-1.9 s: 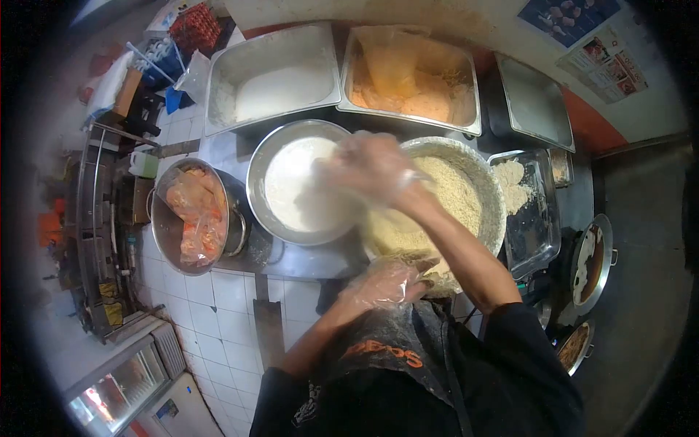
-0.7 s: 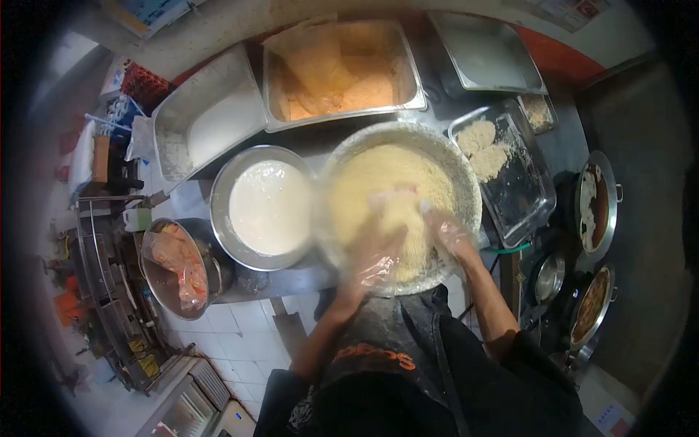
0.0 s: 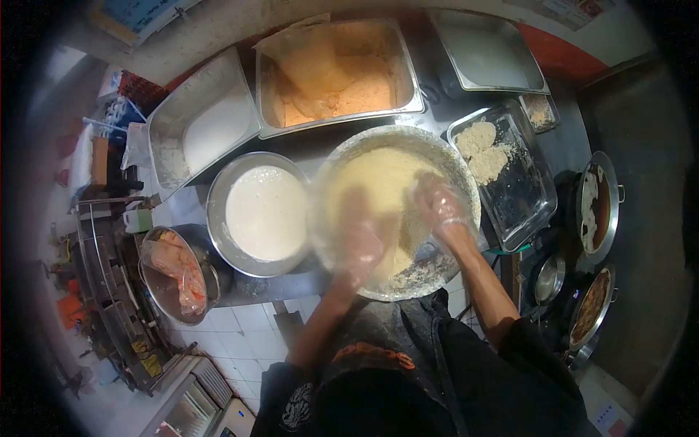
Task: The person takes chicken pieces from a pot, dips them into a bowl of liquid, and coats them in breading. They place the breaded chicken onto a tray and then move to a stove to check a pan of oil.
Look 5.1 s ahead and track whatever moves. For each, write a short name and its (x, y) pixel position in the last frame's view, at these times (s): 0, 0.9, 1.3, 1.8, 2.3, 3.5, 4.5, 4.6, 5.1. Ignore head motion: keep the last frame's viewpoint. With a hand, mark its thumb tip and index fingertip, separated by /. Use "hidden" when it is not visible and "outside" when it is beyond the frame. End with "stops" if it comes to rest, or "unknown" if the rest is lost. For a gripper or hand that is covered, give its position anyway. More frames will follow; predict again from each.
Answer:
left hand: (381, 221)/(362, 199) (383, 216)/(405, 218) (392, 212)/(410, 220) (393, 238)/(396, 228) (397, 255)/(400, 236) (393, 227)/(403, 214) (383, 239)/(384, 223) (377, 241)/(377, 225) (383, 246)/(386, 232)
right hand: (414, 186)/(422, 172) (375, 195)/(357, 177) (375, 197)/(363, 178) (351, 210)/(343, 192) (348, 221)/(339, 201) (366, 197)/(366, 184) (347, 208)/(336, 191) (345, 209)/(336, 195) (342, 212)/(336, 194)

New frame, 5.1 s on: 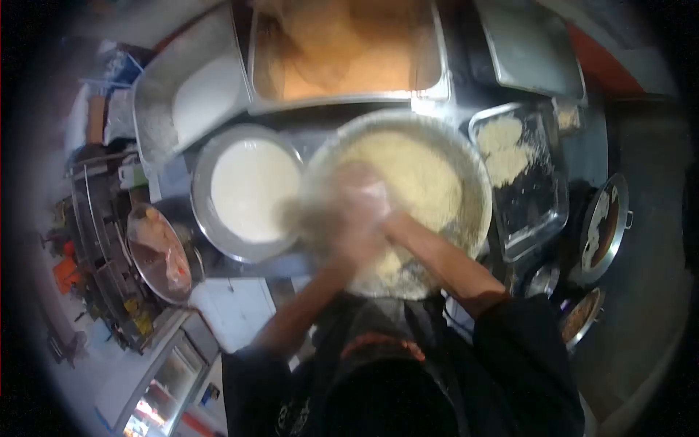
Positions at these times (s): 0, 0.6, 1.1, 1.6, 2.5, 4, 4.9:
chicken piece: hidden hidden hidden hidden (543, 208) (493, 227) (497, 225)
left hand: (380, 238)/(384, 223) (394, 223)/(384, 187) (377, 239)/(370, 209) (358, 231)/(349, 200) (358, 230)/(354, 206) (166, 296)/(160, 283) (184, 249)/(183, 247)
right hand: (339, 198)/(334, 177) (384, 183)/(388, 160) (393, 205)/(419, 198) (395, 216)/(411, 203) (548, 218)/(556, 205) (494, 197)/(503, 174) (410, 208)/(420, 178)

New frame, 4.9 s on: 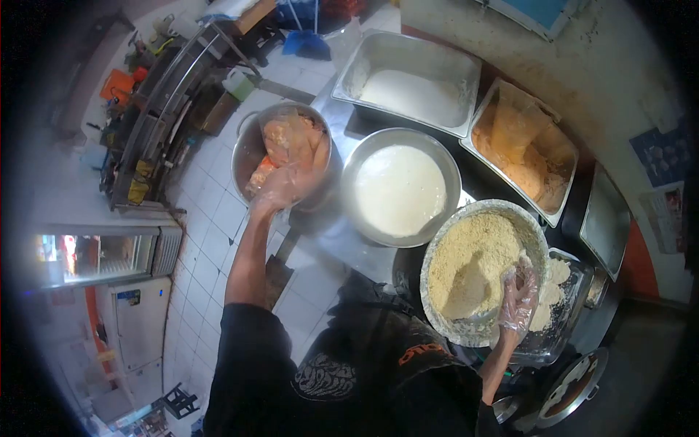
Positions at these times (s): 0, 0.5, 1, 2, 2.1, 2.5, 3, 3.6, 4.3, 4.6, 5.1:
chicken piece: hidden hidden hidden (276, 176) (294, 181) (385, 219) (407, 223) (410, 223) (401, 208) (423, 200) (415, 190)
left hand: (306, 174)/(299, 172) (298, 189)/(293, 178) (298, 181)/(305, 175) (267, 159)/(276, 158) (272, 162)/(287, 160) (373, 209)/(374, 200) (396, 211)/(403, 204) (413, 226)/(413, 208) (358, 208)/(352, 194) (351, 205)/(346, 193) (358, 220)/(355, 209)
right hand: (510, 274)/(523, 260) (504, 267)/(517, 251) (483, 269)/(497, 249) (436, 256)/(441, 232) (400, 248)/(403, 218) (395, 235)/(396, 217) (435, 237)/(436, 220) (415, 232)/(426, 221) (397, 205)/(396, 204) (425, 179)/(432, 178) (420, 176)/(432, 177)

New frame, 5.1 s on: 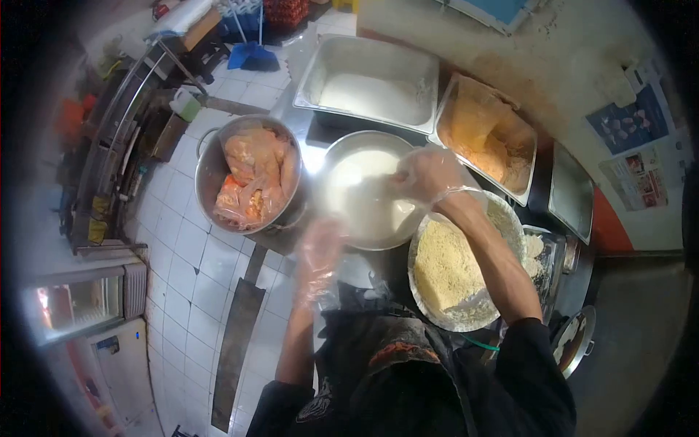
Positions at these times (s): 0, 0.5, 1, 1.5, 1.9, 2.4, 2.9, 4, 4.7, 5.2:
chicken piece: (391, 191) (383, 190) (368, 201) (372, 190) (369, 191) (475, 225) (459, 255) hidden hidden hidden
left hand: (340, 229)/(335, 219) (437, 284)/(434, 274) (473, 275)/(488, 253) (461, 306)/(474, 281) (456, 294)/(465, 280) (452, 310)/(458, 292) (446, 289)/(439, 273) (472, 274)/(477, 254) (453, 274)/(453, 265) (445, 271)/(444, 265)
right hand: (398, 177)/(409, 176) (392, 173)/(401, 174) (387, 202)/(397, 203) (397, 184)/(402, 188) (382, 174)/(389, 184) (486, 221)/(482, 225) (479, 270)/(488, 270) (463, 236)/(462, 221) (454, 250)/(454, 231) (418, 245)/(420, 222)

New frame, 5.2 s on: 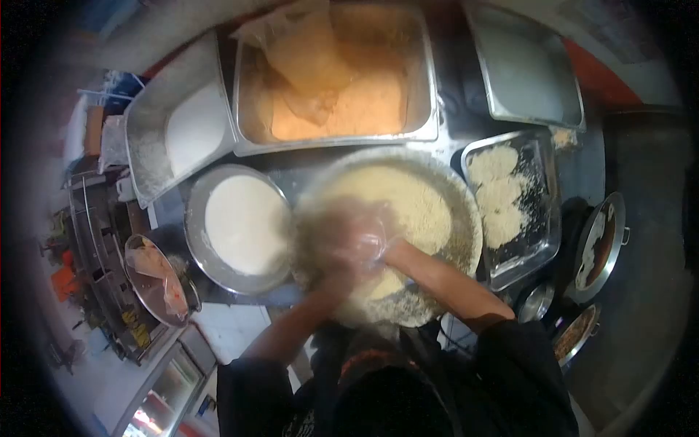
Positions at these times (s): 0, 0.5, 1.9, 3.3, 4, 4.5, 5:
left hand: (379, 253)/(380, 241) (381, 260)/(380, 252) (386, 256)/(391, 243) (375, 271)/(364, 238) (363, 289)/(364, 276) (353, 285)/(352, 271) (355, 289)/(354, 273)
right hand: (334, 238)/(323, 212) (334, 229)/(332, 206) (359, 227)/(350, 206) (383, 243)/(389, 230) (393, 243)/(408, 233) (398, 268)/(430, 243) (493, 274)/(508, 256)

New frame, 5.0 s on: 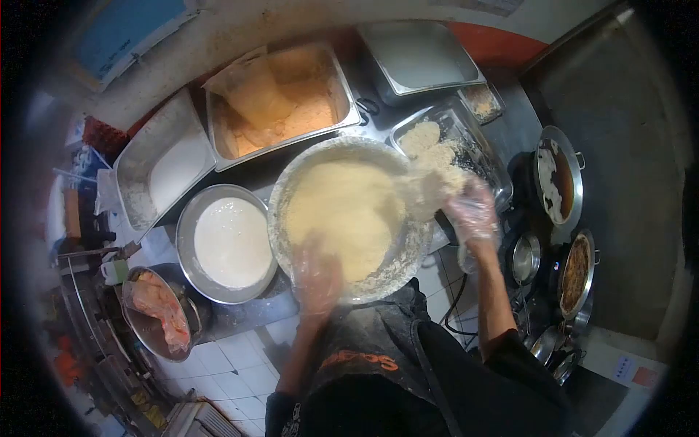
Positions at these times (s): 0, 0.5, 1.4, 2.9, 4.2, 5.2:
chicken piece: (439, 188) (469, 209) stops
chicken piece: hidden hidden hidden hidden (227, 304) (262, 272)
left hand: (333, 254)/(327, 234) (331, 252)/(324, 234) (289, 284)/(279, 269) (175, 305)/(178, 317) (190, 301)/(194, 292) (258, 279)/(251, 260)
right hand: (442, 199)/(449, 182) (483, 206)/(490, 194) (447, 192)/(451, 183) (326, 253)/(321, 235) (244, 308)/(230, 279) (279, 285)/(267, 267)

